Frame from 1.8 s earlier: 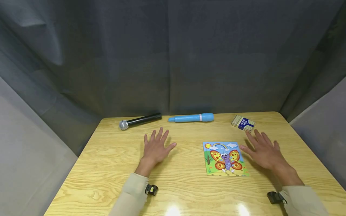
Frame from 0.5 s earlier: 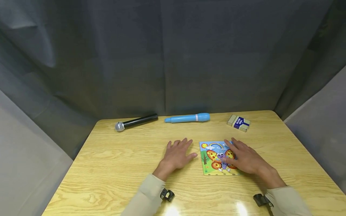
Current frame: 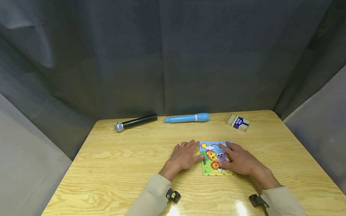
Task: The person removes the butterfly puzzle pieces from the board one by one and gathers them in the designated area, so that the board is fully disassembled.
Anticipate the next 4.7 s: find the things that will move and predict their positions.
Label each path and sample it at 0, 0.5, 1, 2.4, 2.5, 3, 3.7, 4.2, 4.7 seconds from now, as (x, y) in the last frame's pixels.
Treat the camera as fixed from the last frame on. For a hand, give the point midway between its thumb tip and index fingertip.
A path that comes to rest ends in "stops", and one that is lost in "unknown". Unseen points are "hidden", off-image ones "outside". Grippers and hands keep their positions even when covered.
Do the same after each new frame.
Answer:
sun corner puzzle piece: (206, 148) (206, 148) (206, 148) (207, 147) (207, 147) (207, 146) (200, 146) (190, 147) (178, 146)
left hand: (205, 147) (210, 147) (210, 148) (212, 148) (212, 147) (210, 147) (203, 147) (193, 146) (181, 146)

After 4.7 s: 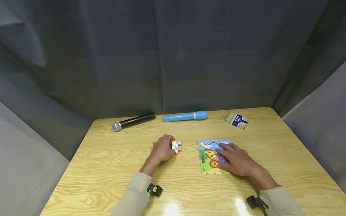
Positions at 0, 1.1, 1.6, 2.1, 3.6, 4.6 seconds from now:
sun corner puzzle piece: (176, 145) (158, 145) stops
left hand: (179, 145) (163, 145) (162, 145) (170, 142) (210, 147) (215, 148)
right hand: (220, 155) (220, 155) (220, 155) (220, 155) (226, 152) unknown

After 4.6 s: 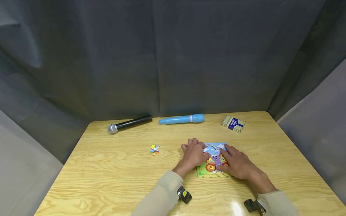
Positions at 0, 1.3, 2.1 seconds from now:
rainbow puzzle piece: (211, 149) (207, 148) (191, 146)
left hand: (211, 151) (209, 148) (193, 146)

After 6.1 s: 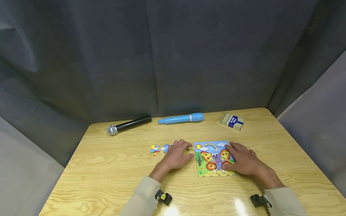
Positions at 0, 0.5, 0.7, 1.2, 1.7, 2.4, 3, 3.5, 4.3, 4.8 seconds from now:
cloud corner puzzle piece: (223, 146) (223, 146) (223, 146) (223, 146) (223, 146) (224, 146) (223, 146) (218, 146) (201, 145) (191, 145)
left hand: (198, 149) (206, 150) (210, 151) (217, 152) (221, 150) (224, 151) (223, 146) (219, 146) (205, 145) (193, 144)

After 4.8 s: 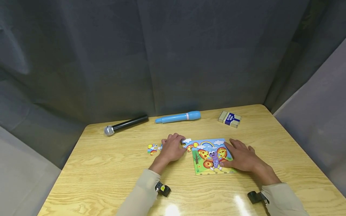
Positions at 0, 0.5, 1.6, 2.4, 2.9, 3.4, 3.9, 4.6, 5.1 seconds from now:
cloud corner puzzle piece: (188, 144) (181, 145) stops
left hand: (191, 143) (184, 144) (188, 144) (201, 151) (204, 155) stops

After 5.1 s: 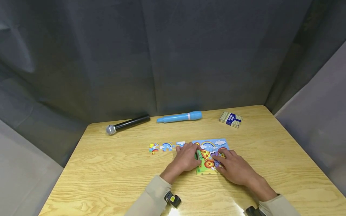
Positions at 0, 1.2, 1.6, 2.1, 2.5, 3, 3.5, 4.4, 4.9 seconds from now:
tree and wing puzzle piece: (203, 155) (185, 152) (179, 153) (165, 156) (159, 156) (153, 157) stops
left hand: (205, 154) (187, 152) (180, 152) (169, 155) (163, 155) (157, 157) (157, 157) (177, 152) (192, 155)

